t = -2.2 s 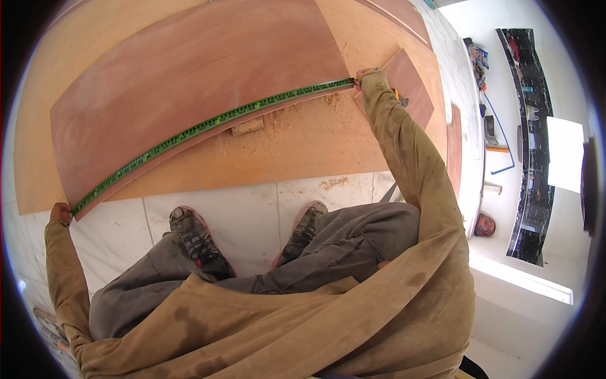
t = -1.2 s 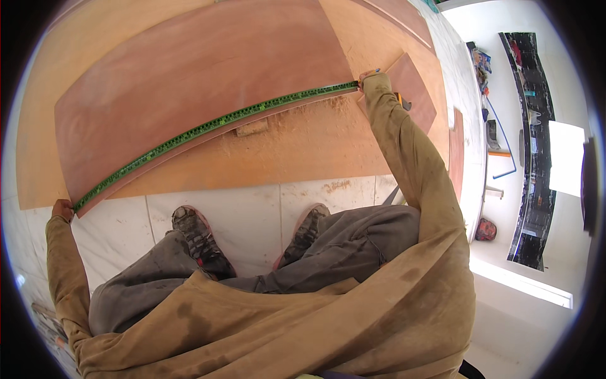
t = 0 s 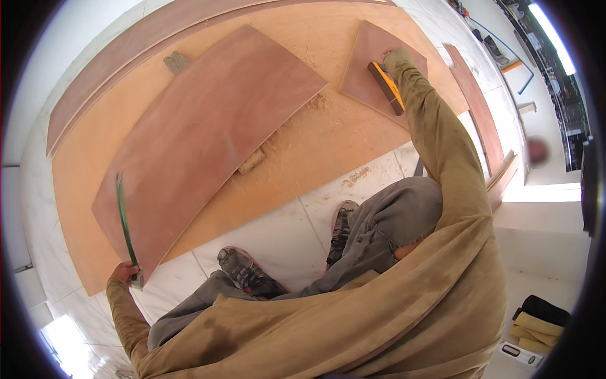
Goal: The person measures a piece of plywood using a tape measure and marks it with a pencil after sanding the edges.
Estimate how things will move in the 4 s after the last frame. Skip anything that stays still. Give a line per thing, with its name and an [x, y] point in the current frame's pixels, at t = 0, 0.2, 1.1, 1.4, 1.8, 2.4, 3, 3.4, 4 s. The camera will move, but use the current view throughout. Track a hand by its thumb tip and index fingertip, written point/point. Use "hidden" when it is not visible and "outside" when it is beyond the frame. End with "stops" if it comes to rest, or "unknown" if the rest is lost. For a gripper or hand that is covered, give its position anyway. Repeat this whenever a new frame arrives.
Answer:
large reddish plywood panel: [204, 131] [204, 131] [207, 126] [202, 133] [190, 136] [191, 141] [198, 129] stops
green tape measure: [134, 270] [139, 262] hidden hidden hidden hidden [440, 196] stops
metal spirit level: hidden [436, 157] [436, 157] [436, 157] [436, 157] [436, 157] [301, 92] [279, 116] [288, 121]
yellow pencil: hidden hidden hidden hidden hidden hidden hidden [329, 135] [313, 155]
left hand: [137, 269]/[138, 269] [138, 238]/[141, 238] [212, 200]/[215, 160] [201, 213]/[202, 174] [149, 217]/[156, 184] [215, 192]/[219, 161] [256, 147]/[250, 121] [258, 112]/[245, 93] unknown
right hand: [384, 62]/[388, 63] [369, 57]/[366, 55] [438, 178]/[447, 176] [436, 188]/[439, 195] [432, 178]/[436, 184] [438, 179]/[443, 181] [310, 122]/[318, 111] [312, 150]/[317, 140] [304, 165]/[302, 155]

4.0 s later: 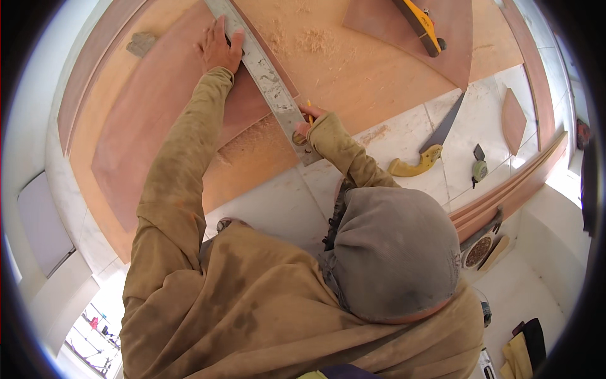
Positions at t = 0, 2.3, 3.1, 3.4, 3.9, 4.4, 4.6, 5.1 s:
metal spirit level: [265, 76] [260, 68] [260, 68] [260, 67] [260, 67] [261, 66] [260, 65] [266, 69]
yellow pencil: [310, 111] [308, 102] [309, 102] [309, 101] [308, 102] [309, 102] [306, 101] [324, 97]
right hand: [296, 126]/[297, 110] [295, 117]/[297, 100] [296, 118]/[298, 100] [296, 117]/[298, 100] [296, 117]/[298, 100] [296, 117]/[298, 100] [295, 116]/[297, 100] [311, 106]/[318, 86]

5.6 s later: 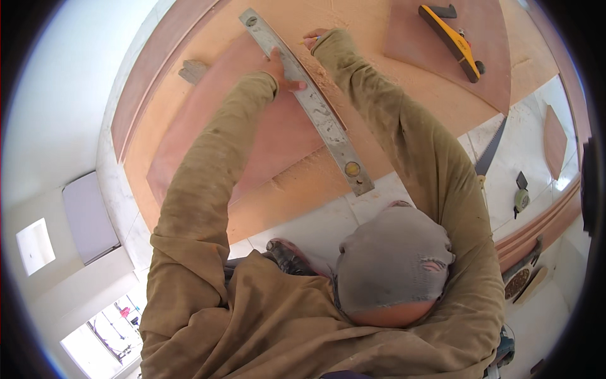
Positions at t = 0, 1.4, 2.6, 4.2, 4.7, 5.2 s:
large reddish plywood panel: [248, 133] [248, 133] [248, 133] [243, 132] [210, 152] [166, 158]
metal spirit level: [311, 98] [314, 98] [536, 153] [516, 208] stops
left hand: [299, 88]/[270, 49] [302, 86]/[273, 48] [270, 105]/[263, 78] [190, 75]/[190, 79] [120, 107]/[120, 104] [84, 147]/[88, 147]
right hand: [306, 41]/[305, 44] [326, 99]/[325, 95] [506, 173]/[518, 175] unknown

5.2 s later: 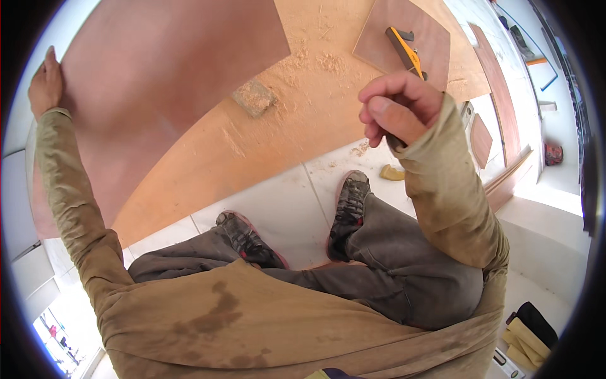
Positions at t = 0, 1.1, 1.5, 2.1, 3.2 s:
large reddish plywood panel: [142, 85] [185, 47] [171, 93] [141, 196] [102, 177]
left hand: [59, 50]/[55, 62] [150, 24]/[119, 37] [137, 41]/[115, 41] [216, 11]/outside outside
right hand: [377, 99]/[366, 95] [404, 163]/[418, 165] [397, 159]/[413, 159] [414, 128]/[422, 132] [251, 105]/[270, 84]

